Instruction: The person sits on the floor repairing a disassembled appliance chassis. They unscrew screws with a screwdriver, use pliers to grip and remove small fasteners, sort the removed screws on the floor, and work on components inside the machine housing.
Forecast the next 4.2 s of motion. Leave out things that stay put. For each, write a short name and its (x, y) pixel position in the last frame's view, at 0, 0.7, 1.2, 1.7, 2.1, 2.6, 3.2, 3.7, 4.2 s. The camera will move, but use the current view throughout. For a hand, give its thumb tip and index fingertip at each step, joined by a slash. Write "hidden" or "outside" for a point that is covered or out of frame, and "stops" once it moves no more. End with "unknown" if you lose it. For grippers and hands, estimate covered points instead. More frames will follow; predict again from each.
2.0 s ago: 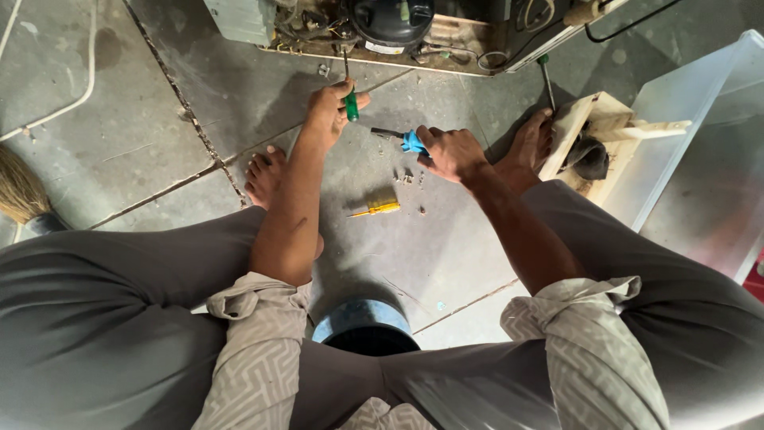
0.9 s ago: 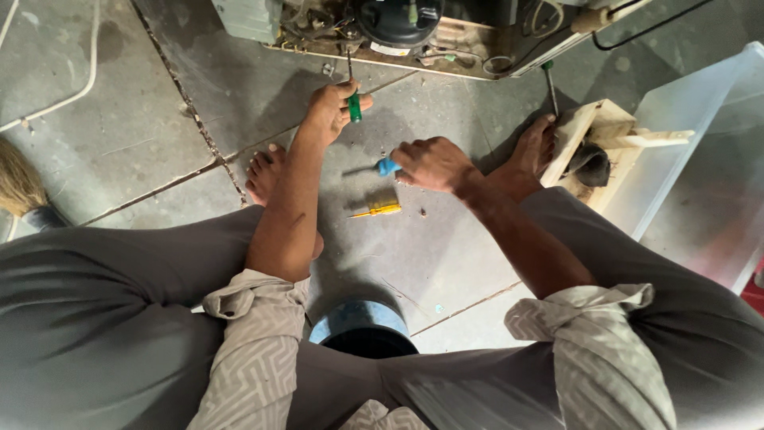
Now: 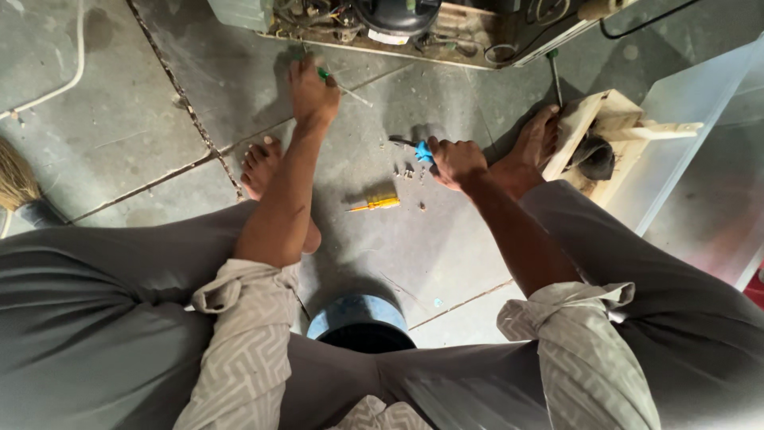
green-handled screwdriver: (333, 82) (329, 72) (335, 72) (336, 73) (338, 75) (350, 83) (345, 79) (349, 84) (348, 88)
blue-handled pliers: (423, 152) (426, 154) (426, 153) (426, 153) (427, 153) (407, 160) (406, 131) (401, 142) (402, 141)
left hand: (331, 73)/(321, 50) (333, 70)/(334, 67) (341, 69)/(340, 59) (339, 70)/(340, 60) (341, 70)/(344, 61) (352, 65)/(361, 70) (349, 58)/(357, 69) (351, 64)/(358, 74) (349, 70)/(355, 76)
right hand: (432, 169)/(435, 141) (433, 169)/(439, 142) (434, 169)/(441, 145) (433, 170)/(439, 140) (433, 169)/(440, 144) (414, 177)/(417, 153) (417, 150)/(420, 125) (410, 161)/(415, 139) (411, 159)/(417, 138)

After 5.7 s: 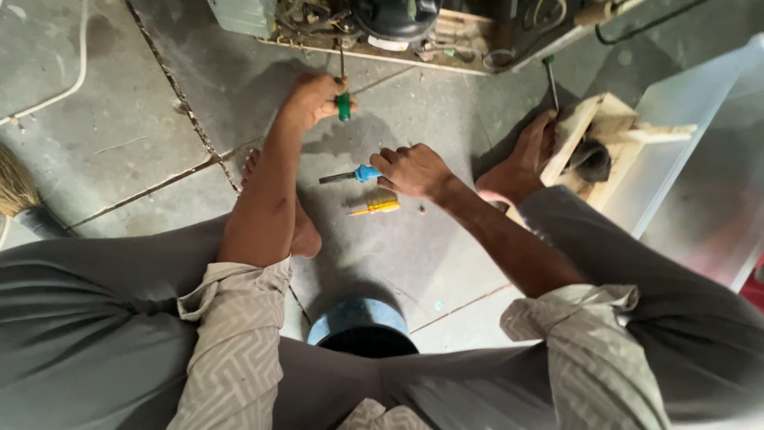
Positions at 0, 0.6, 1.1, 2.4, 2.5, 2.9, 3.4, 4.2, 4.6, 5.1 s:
blue-handled pliers: (365, 174) (370, 177) (383, 160) (372, 178) (368, 180) (367, 183) (368, 182) (369, 184) (370, 186) (390, 133)
left hand: (348, 81)/(348, 83) (348, 83)/(349, 83) (358, 71)/(356, 78) (351, 88)/(351, 89) (352, 92)/(352, 96) (359, 87)/(357, 94) (361, 90)/(355, 104) (352, 79)/(354, 89) (352, 80)/(352, 90) (356, 75)/(356, 82)
right hand: (380, 182)/(383, 162) (387, 188)/(390, 168) (398, 168)/(400, 148) (388, 182)/(391, 164) (385, 185)/(389, 166) (384, 188)/(386, 170) (384, 187)/(389, 169) (385, 190)/(389, 170) (385, 192)/(390, 172) (398, 150)/(405, 133)

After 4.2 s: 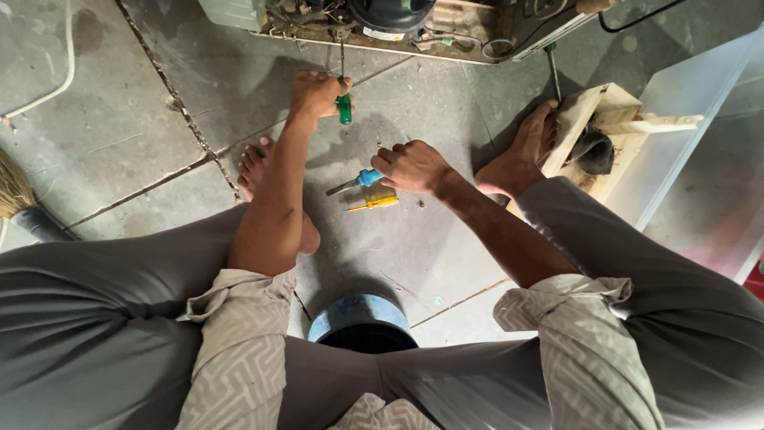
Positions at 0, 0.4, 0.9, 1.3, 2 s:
green-handled screwdriver: (344, 94) (344, 93) (347, 91) (336, 80) (346, 93)
blue-handled pliers: (368, 178) (368, 180) (388, 125) (386, 133) (386, 148)
right hand: (384, 184)/(387, 164) (383, 185)/(388, 166) (397, 142)/(403, 126) (394, 140)/(402, 126) (400, 153)/(405, 137)

